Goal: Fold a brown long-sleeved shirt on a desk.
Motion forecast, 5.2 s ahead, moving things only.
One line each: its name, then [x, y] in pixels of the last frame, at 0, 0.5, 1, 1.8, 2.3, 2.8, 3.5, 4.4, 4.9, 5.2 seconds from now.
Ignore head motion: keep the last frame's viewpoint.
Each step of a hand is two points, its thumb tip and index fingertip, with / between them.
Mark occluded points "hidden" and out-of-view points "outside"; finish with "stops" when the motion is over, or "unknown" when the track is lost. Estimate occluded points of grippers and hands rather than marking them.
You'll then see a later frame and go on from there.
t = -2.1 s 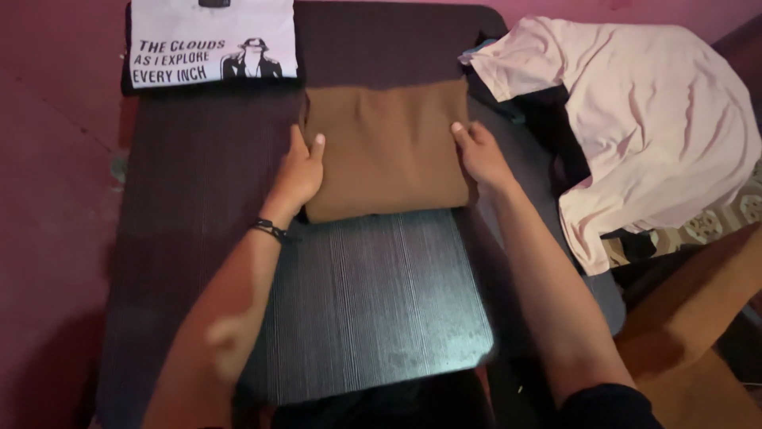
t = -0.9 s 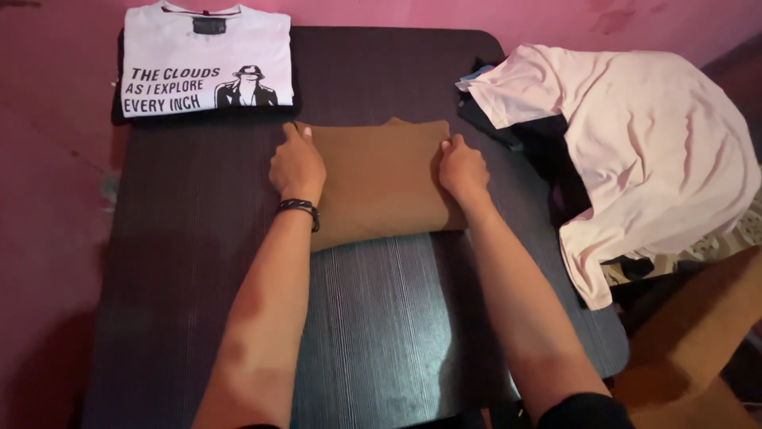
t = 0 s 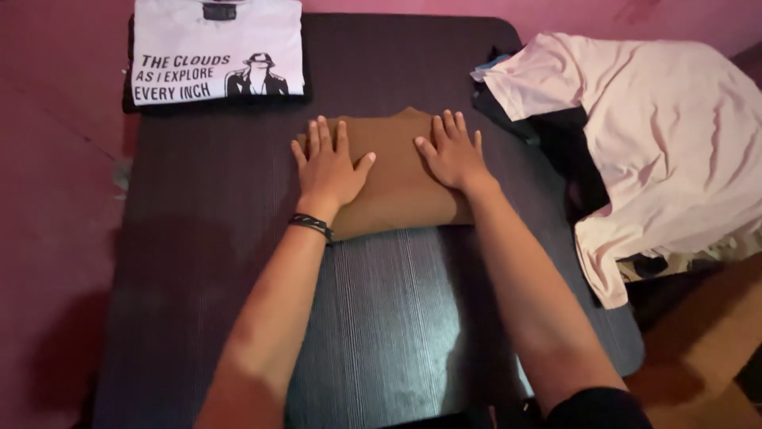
brown long-sleeved shirt: [391, 174] [393, 177] [390, 175] [387, 188] [387, 188] [387, 188] [387, 188] [383, 177] [396, 163] [401, 161]
left hand: [372, 154]/[341, 124] [322, 144]/[305, 159] [309, 149]/[289, 150] [354, 163]/[318, 132] [393, 238]/[354, 178] [395, 256]/[345, 190] [350, 252]/[329, 204] [231, 192]/[247, 191] stops
right hand: [417, 137]/[436, 119] [457, 156]/[471, 160] [458, 151]/[470, 150] [440, 159]/[464, 145] [414, 224]/[441, 167] [422, 234]/[449, 177] [411, 257]/[415, 197] [348, 262]/[328, 236] [367, 232]/[373, 219] [372, 216]/[375, 198]

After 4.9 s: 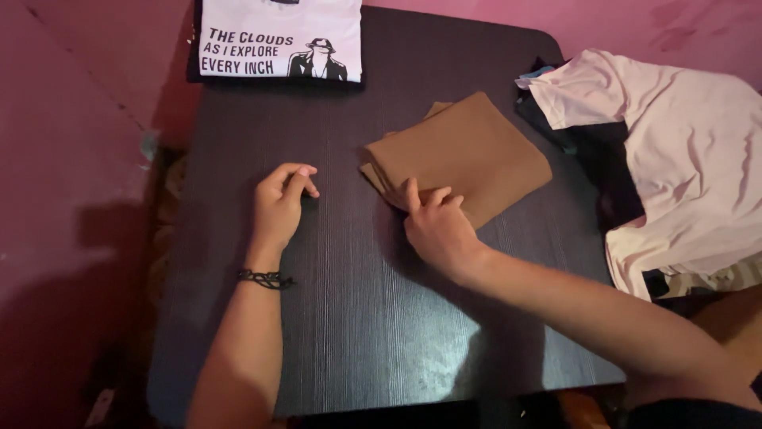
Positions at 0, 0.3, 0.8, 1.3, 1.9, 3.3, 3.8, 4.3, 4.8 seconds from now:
brown long-sleeved shirt: [458, 161] [463, 160] [456, 120] [430, 199] [438, 206] [467, 202] [477, 211] stops
left hand: [303, 169]/[315, 172] [305, 171]/[317, 172] [303, 171]/[315, 173] [331, 181]/[331, 175] [376, 216]/[365, 187] [385, 227]/[357, 201] [413, 253]/[407, 212] [423, 283]/[392, 243] [427, 307]/[394, 241]
right hand: [416, 224]/[421, 213] [423, 209]/[427, 193] [490, 130]/[463, 111] [508, 208]/[502, 185] [506, 202]/[513, 200] [516, 221]/[529, 214] [465, 234]/[492, 199] [459, 256]/[482, 211] [448, 289]/[484, 233]

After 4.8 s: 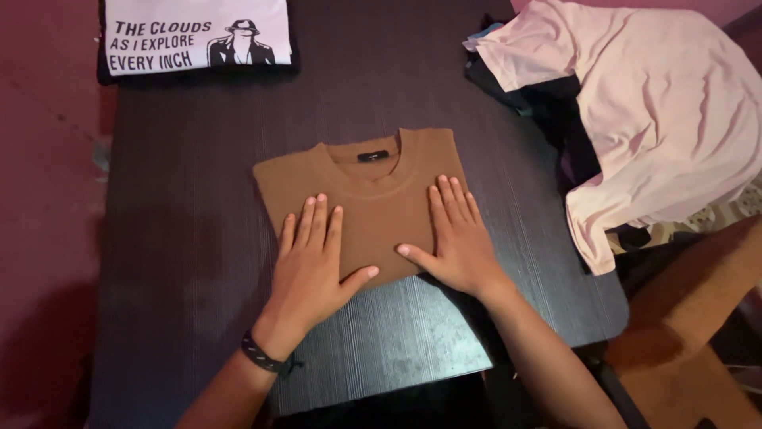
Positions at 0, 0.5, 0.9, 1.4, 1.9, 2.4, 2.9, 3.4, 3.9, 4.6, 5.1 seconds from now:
brown long-sleeved shirt: [367, 212] [372, 208] [373, 210] [370, 209] [366, 211] [343, 200] [305, 198] [238, 114] outside outside outside
left hand: [377, 272]/[337, 210] [286, 180]/[247, 160] [280, 151]/[273, 152] [282, 149]/[232, 138] [315, 201]/[279, 218] [280, 187]/[234, 182] [229, 197]/[223, 214] [142, 106]/[123, 117] outside outside outside
right hand: [398, 252]/[433, 190] [440, 158]/[460, 144] [434, 143]/[440, 139] [432, 142]/[454, 135] [421, 193]/[456, 201] [414, 169]/[438, 175] [372, 155]/[389, 170] [316, 92]/[332, 82] outside outside outside

